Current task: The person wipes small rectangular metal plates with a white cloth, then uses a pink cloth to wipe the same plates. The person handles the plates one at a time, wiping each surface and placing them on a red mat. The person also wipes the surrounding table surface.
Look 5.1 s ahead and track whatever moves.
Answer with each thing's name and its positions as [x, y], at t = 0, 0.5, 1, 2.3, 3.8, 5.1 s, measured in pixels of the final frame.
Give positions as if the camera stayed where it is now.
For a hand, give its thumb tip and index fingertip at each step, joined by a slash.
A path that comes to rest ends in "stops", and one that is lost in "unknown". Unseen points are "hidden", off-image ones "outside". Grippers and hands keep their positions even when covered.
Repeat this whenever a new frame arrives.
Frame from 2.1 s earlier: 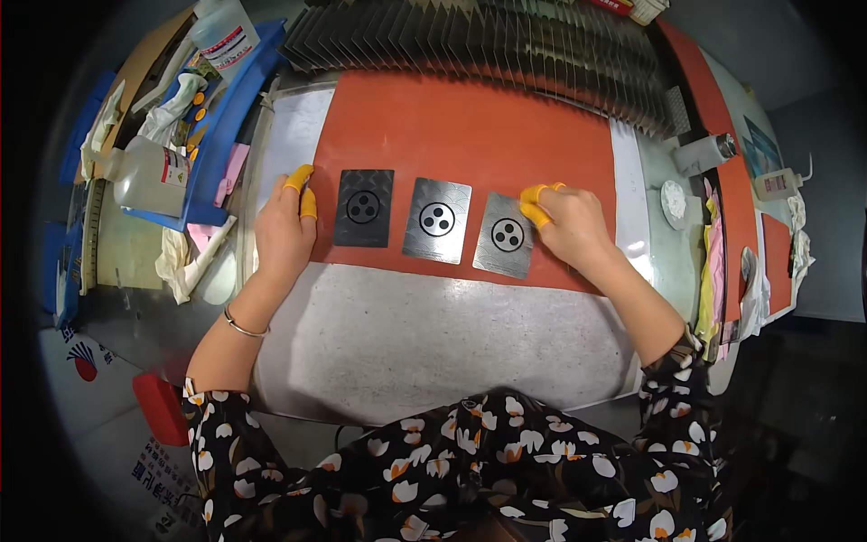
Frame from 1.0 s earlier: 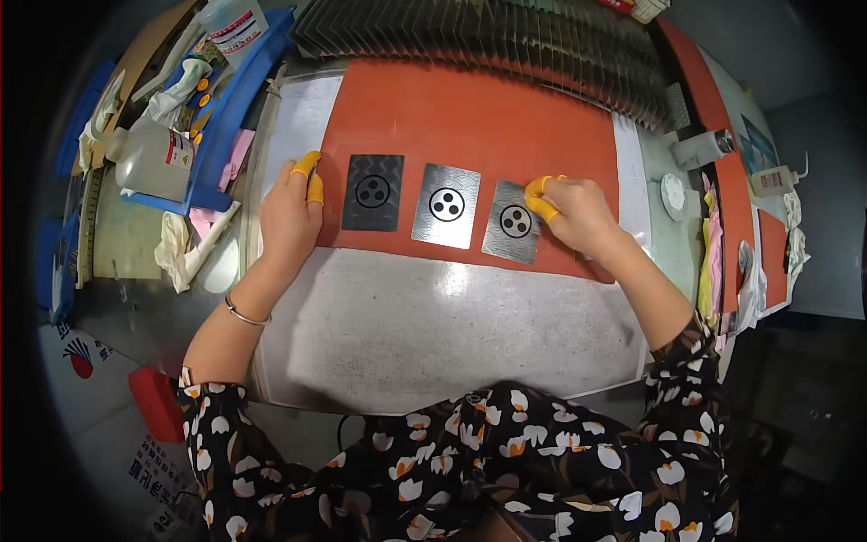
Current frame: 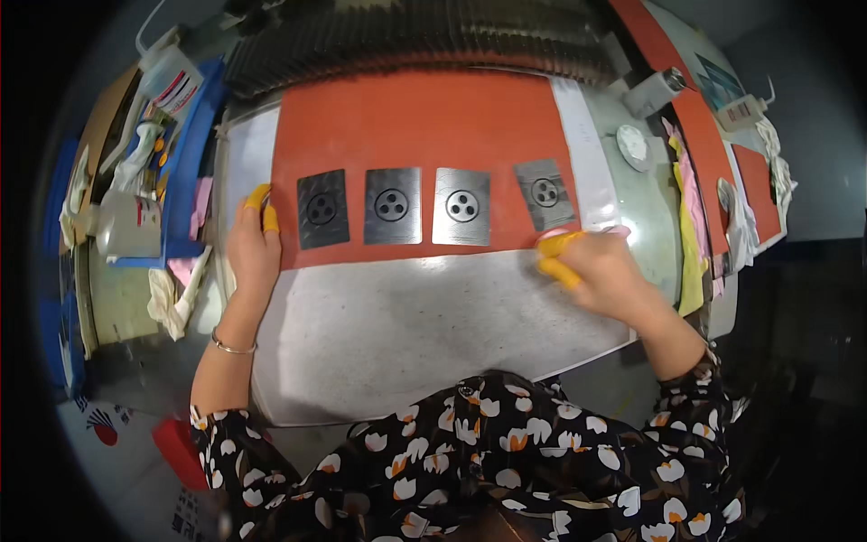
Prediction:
pink cloth: [576, 237] hidden hidden [462, 228] hidden hidden
left hand: [268, 210]/[265, 191] [253, 218]/[252, 196] [253, 214]/[255, 193] [272, 203]/[271, 186] [279, 215]/[272, 191] [280, 221]/[276, 206]
right hand: [551, 264]/[552, 257] [693, 84]/[694, 80] [690, 85]/[689, 78] [447, 235]/[453, 221] [427, 226]/[429, 218] [426, 170]/[424, 164]

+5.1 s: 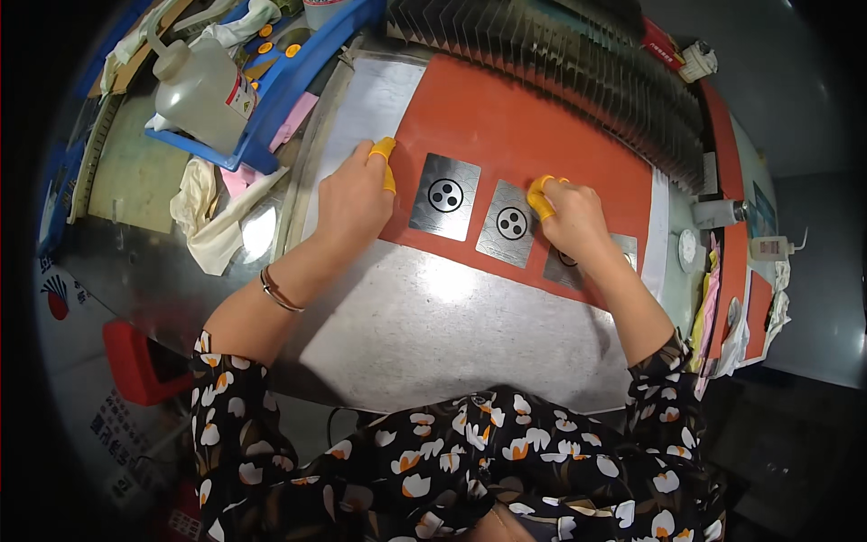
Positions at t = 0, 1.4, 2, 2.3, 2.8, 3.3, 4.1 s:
pink cloth: hidden [598, 226] [588, 203] [621, 239] [630, 247] [595, 265] [555, 262]
right hand: [538, 202]/[538, 195] [525, 195]/[522, 186] [580, 196]/[581, 196] [568, 214]/[569, 208] [559, 217]/[560, 212] [503, 242]/[509, 228] [466, 236]/[470, 229]

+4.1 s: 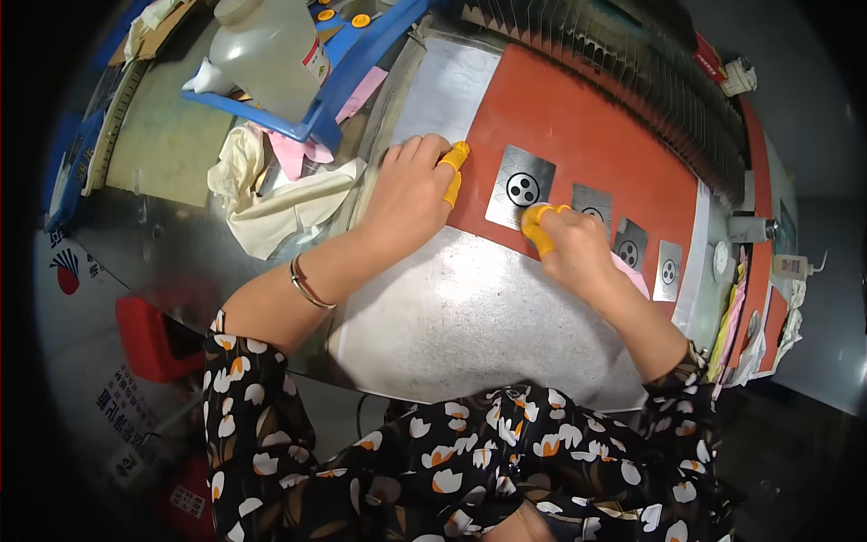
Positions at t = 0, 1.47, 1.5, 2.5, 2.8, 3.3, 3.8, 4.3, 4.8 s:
pink cloth: [616, 264] hidden hidden [713, 286] [574, 226] [617, 267] [619, 251] [619, 234] [607, 248]
left hand: [446, 183]/[462, 155] [576, 274]/[620, 213] [580, 275]/[624, 218] [420, 182]/[430, 148] [437, 184]/[454, 156] [442, 197]/[454, 168] stops
right hand: [533, 232]/[537, 224] [772, 251]/[776, 247] [772, 259]/[776, 257] [696, 283]/[700, 270] [553, 228]/[563, 204] [525, 213]/[525, 203] [551, 181]/[548, 170] [530, 210]/[532, 206] [512, 197]/[510, 191]

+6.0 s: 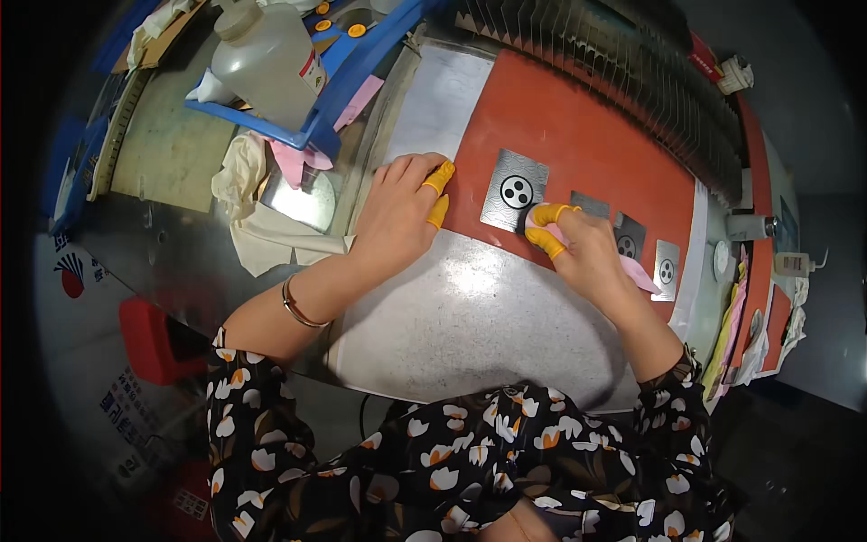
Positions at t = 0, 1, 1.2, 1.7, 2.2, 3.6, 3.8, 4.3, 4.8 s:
pink cloth: [616, 260] [619, 246] [606, 220] [586, 194] [564, 168] [529, 152] [542, 153] [513, 148] [510, 145]
right hand: [534, 235]/[542, 220] [537, 217]/[533, 208] [524, 182]/[513, 167] [548, 173]/[541, 164] [556, 164]/[550, 155] [522, 158]/[518, 148] [542, 155]/[540, 151] [518, 163]/[512, 158] [514, 163]/[509, 154]

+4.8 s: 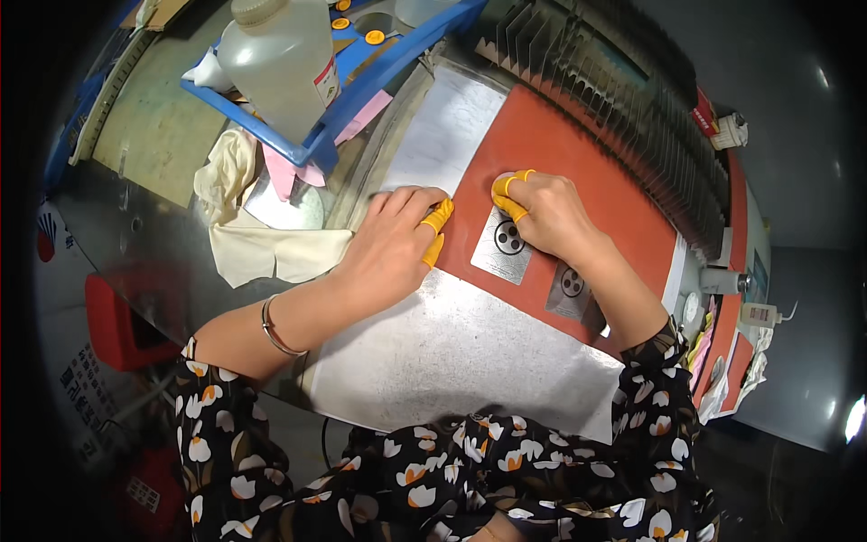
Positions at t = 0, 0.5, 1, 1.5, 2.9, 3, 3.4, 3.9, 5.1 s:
pink cloth: [507, 184] [567, 232] [609, 282] [582, 348] [682, 401] [720, 376] [720, 370] [720, 363] [650, 367]
left hand: [430, 240]/[446, 213] [426, 236]/[438, 212] [427, 237]/[439, 214] [425, 233]/[440, 210] [656, 395]/[683, 354] [640, 359]/[672, 310] [605, 347]/[636, 292] [599, 346]/[637, 293] [507, 247]/[535, 213]
right hand: [508, 202]/[504, 193] [557, 236]/[563, 223] [544, 232]/[547, 218] [543, 350]/[549, 338] [698, 374]/[696, 368] [741, 349]/[742, 345] [743, 274]/[746, 267] [709, 325]/[711, 322] [612, 330]/[616, 327]

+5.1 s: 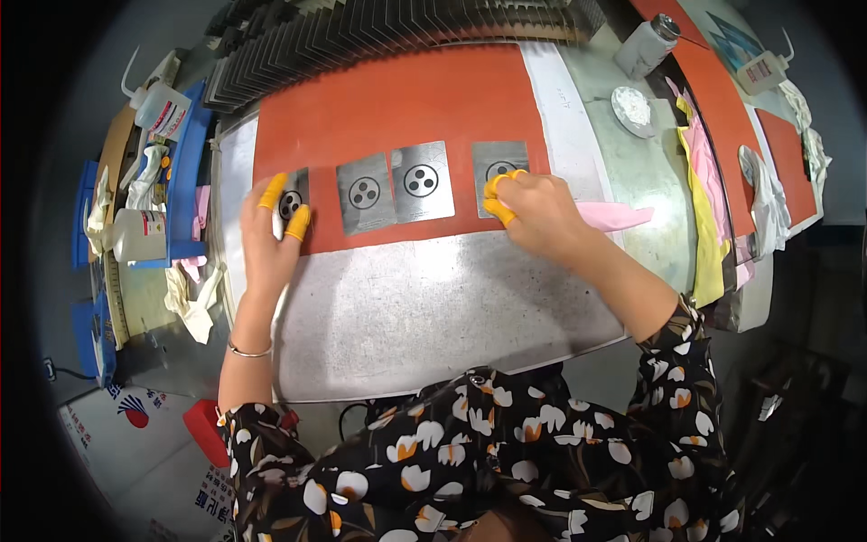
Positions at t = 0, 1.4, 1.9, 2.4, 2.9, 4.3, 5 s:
pink cloth: [596, 215] [531, 167] [533, 193] [542, 163] [508, 173] [444, 193] [454, 146]
left hand: [299, 215]/[284, 180] [360, 230]/[350, 149] [352, 224]/[336, 158] [409, 298]/[398, 259] [401, 297]/[395, 250] [356, 300]/[345, 262] [351, 304]/[337, 278]
right hand: [498, 203]/[501, 196] [440, 208]/[441, 201] [439, 209]/[438, 203] [444, 160]/[448, 153] [410, 197]/[410, 188] [358, 224]/[352, 213] [337, 166]/[340, 160]

